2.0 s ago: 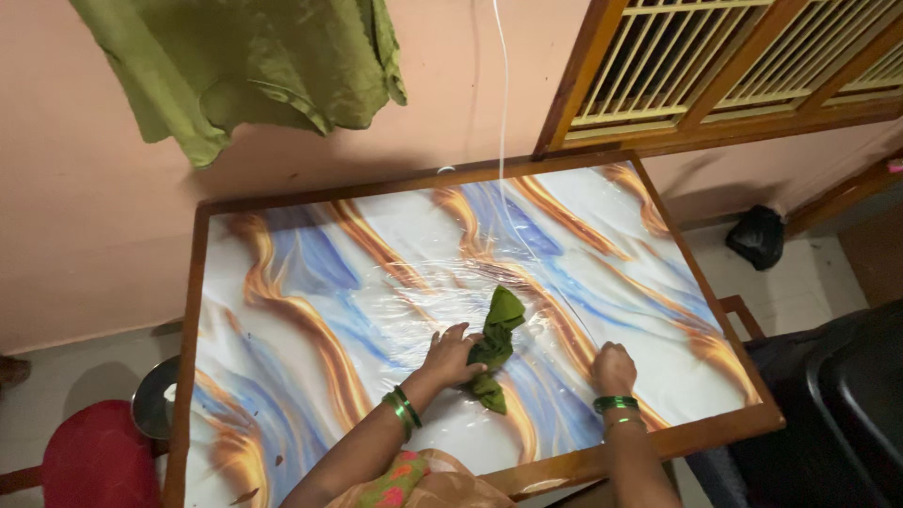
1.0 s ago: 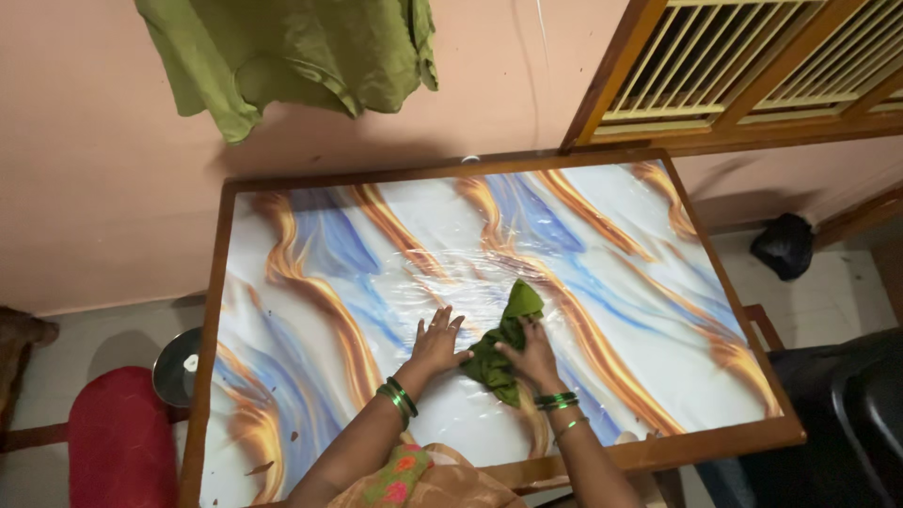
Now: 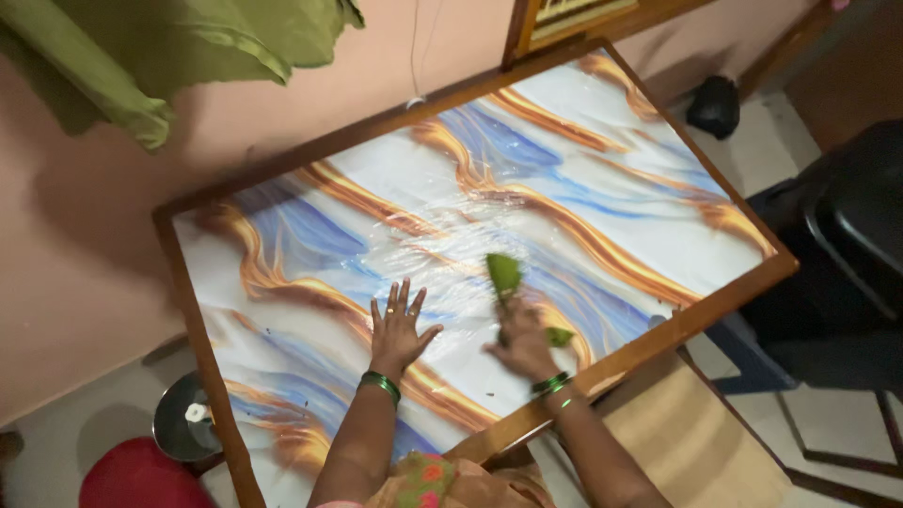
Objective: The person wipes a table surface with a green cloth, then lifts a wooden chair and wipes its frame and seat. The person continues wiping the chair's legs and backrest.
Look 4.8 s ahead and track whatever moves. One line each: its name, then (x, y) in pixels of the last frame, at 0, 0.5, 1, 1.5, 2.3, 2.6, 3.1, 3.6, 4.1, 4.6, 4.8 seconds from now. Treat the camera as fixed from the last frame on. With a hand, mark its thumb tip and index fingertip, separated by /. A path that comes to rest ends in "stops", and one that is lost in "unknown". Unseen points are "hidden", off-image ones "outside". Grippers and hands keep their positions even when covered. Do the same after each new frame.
green wiping cloth: (511, 294) (615, 291) (460, 288) (707, 248) (643, 177) (704, 166) (460, 147) (628, 97) (455, 105) (638, 98) (678, 140)
left hand: (441, 327)/(424, 286) (432, 322)/(415, 285) (431, 316)/(414, 280) (479, 282)/(448, 249) (503, 227)/(471, 194) (502, 215)/(473, 188) (485, 204)/(459, 181) (484, 198)/(457, 177) (485, 202)/(459, 177) (486, 204)/(459, 181) (487, 208)/(460, 185)
right hand: (482, 347)/(497, 302) (595, 315)/(607, 300) (447, 338)/(455, 295) (658, 250)/(697, 248) (625, 203)/(647, 184) (657, 174)/(693, 164) (474, 176)/(471, 152) (599, 98)/(623, 85) (462, 137)/(461, 104) (624, 109)/(642, 91) (663, 148)/(686, 134)

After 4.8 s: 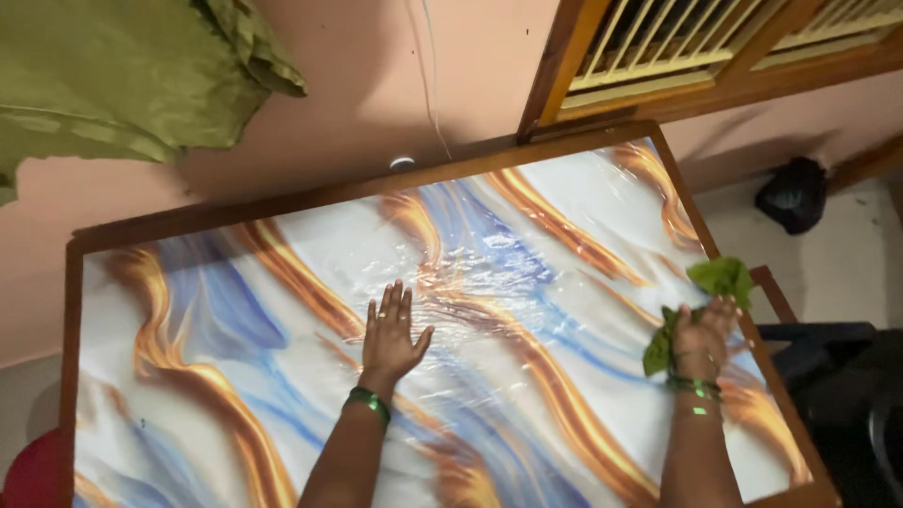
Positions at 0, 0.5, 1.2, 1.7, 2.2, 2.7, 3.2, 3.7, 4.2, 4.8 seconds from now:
green wiping cloth: (705, 299) (633, 395) outside outside outside (446, 444) (435, 447) (536, 429) (472, 370) (625, 333)
left hand: (429, 326)/(405, 287) (383, 401)/(364, 358) outside/(299, 453) outside outside/(410, 489) (413, 492)/(405, 483) (377, 439)/(361, 399) (325, 470)/(309, 414) (303, 422)/(279, 375) (298, 383)/(280, 342)
right hand: (682, 304)/(719, 293) (587, 395)/(637, 385) outside/(544, 507) outside (447, 501)/(443, 493) (484, 497)/(484, 478) (470, 445)/(496, 414) (488, 444)/(504, 406) (412, 391)/(452, 350) (570, 296)/(629, 292)

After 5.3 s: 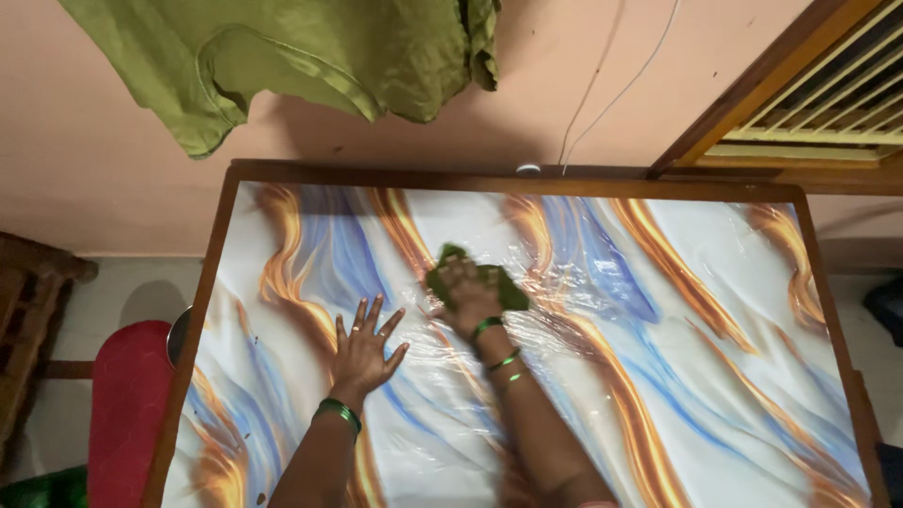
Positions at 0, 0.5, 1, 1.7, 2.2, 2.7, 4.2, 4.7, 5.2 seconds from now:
green wiping cloth: (474, 284) (671, 269) (480, 286) (412, 468) outside outside (599, 389) outside (782, 456)
left hand: (407, 344)/(403, 307) (407, 342)/(403, 305) (405, 343)/(402, 308) (357, 431)/(353, 383) (329, 456)/(333, 407) (341, 448)/(339, 399) (472, 420)/(470, 369) (507, 383)/(497, 331) (521, 382)/(512, 326)
right hand: (438, 313)/(454, 260) (610, 239)/(664, 235) (440, 318)/(461, 277) (353, 499)/(404, 436) outside outside (564, 384)/(598, 359) (758, 502)/outside (730, 402)/(801, 432)

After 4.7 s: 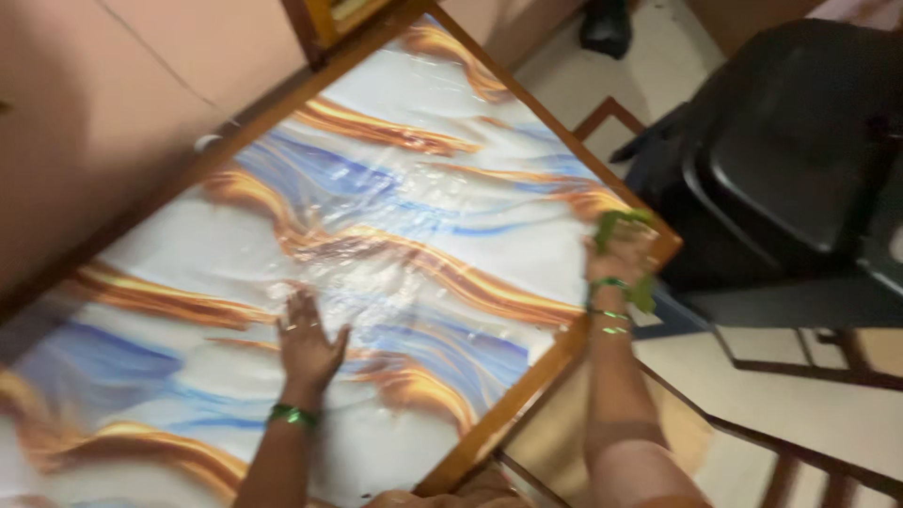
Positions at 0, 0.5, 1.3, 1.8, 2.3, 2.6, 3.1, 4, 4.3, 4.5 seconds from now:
green wiping cloth: (626, 248) (576, 195) (519, 116) (343, 222) (620, 248) (542, 326) outside outside outside outside
left hand: (350, 324)/(308, 291) (360, 313)/(315, 277) (367, 309)/(321, 271) (368, 310)/(326, 272) (363, 315)/(323, 282) (355, 386)/(325, 349) outside/(263, 491) outside outside outside
right hand: (583, 240)/(627, 217) (522, 187)/(575, 167) (470, 113)/(505, 86) (326, 256)/(312, 211) (575, 243)/(606, 213) (497, 341)/(527, 299) outside/(334, 507) outside/(471, 501) outside outside

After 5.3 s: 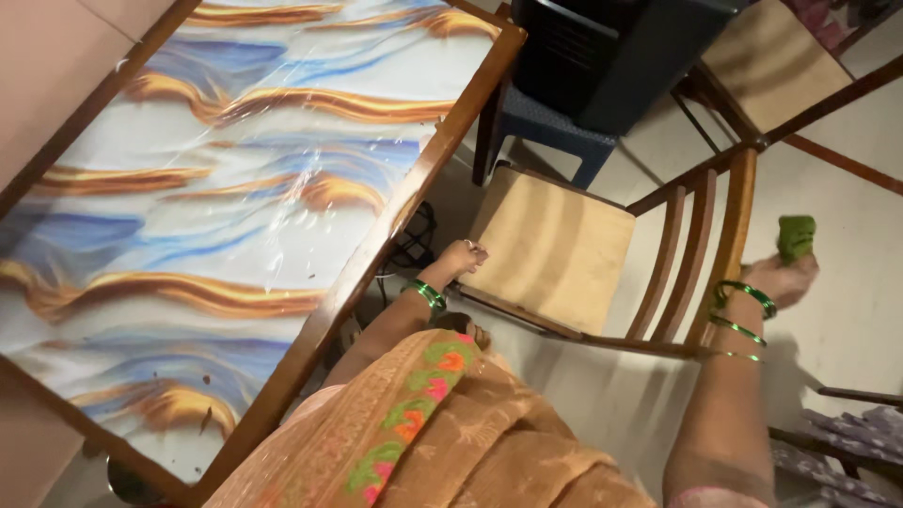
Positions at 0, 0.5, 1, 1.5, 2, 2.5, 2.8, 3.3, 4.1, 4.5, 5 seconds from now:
green wiping cloth: (796, 240) (729, 246) (840, 300) (875, 315) (798, 408) (880, 462) outside outside outside (651, 347) (592, 189)
wooden chair with beige seat: (550, 254) (550, 226) (593, 240) (603, 246) (558, 276) (592, 267) (627, 261) (675, 284) (316, 193) (178, 240) (226, 167)
left hand: (497, 251)/(493, 251) (501, 239)/(490, 238) (525, 240)/(501, 236) (550, 233)/(534, 248) (501, 226)/(488, 256) (518, 214)/(515, 238) (527, 205)/(537, 229) (490, 247)/(516, 275) (40, 251)/(101, 261) (38, 312)/(88, 290) (75, 267)/(123, 256)
right hand: (804, 250)/(801, 243) (711, 260)/(754, 254) (810, 293)/(852, 317) (846, 319)/(861, 313) (766, 403)/(772, 412) (845, 444)/(852, 450) (887, 478)/(896, 481) (824, 487)/(842, 487) (728, 489)/(770, 490) (599, 332)/(656, 319) (544, 172)/(585, 157)

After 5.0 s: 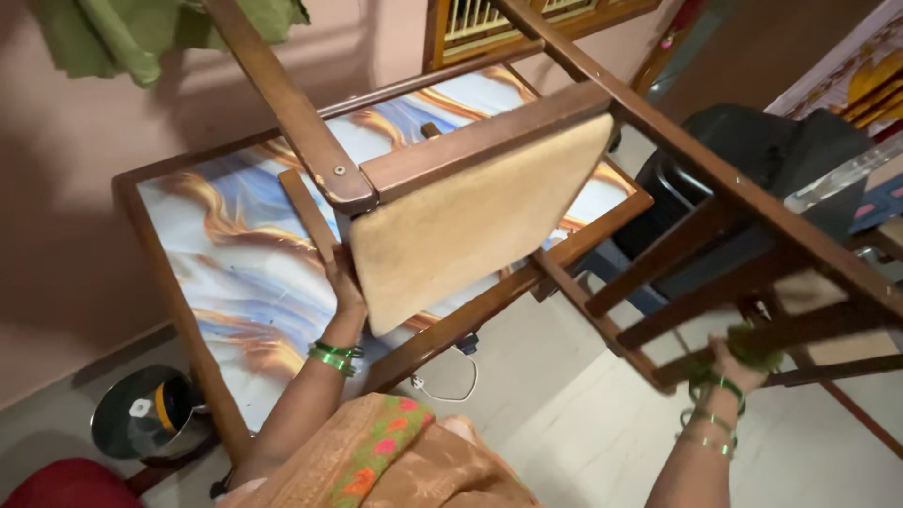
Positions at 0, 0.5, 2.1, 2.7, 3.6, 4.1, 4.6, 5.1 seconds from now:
green wiping cloth: (748, 353) (620, 314) (504, 145) (607, 83) (584, 97) (529, 125) (495, 146) (593, 94)
wooden chair with beige seat: (480, 226) (502, 216) (478, 198) (495, 190) (482, 204) (479, 199) (490, 189) (486, 193)
left hand: (335, 247)/(359, 253) (336, 236)/(333, 234) (411, 154)/(395, 155) (417, 145)/(402, 145) (416, 136)/(407, 103) (411, 128)/(409, 108) (417, 133)/(407, 109) (418, 131)/(408, 119)
right hand: (710, 325)/(744, 326) (617, 315)/(631, 309) (487, 160)/(491, 134) (595, 92)/(600, 76) (575, 105)/(582, 83) (537, 135)/(533, 113) (483, 162)/(482, 137) (592, 95)/(599, 76)

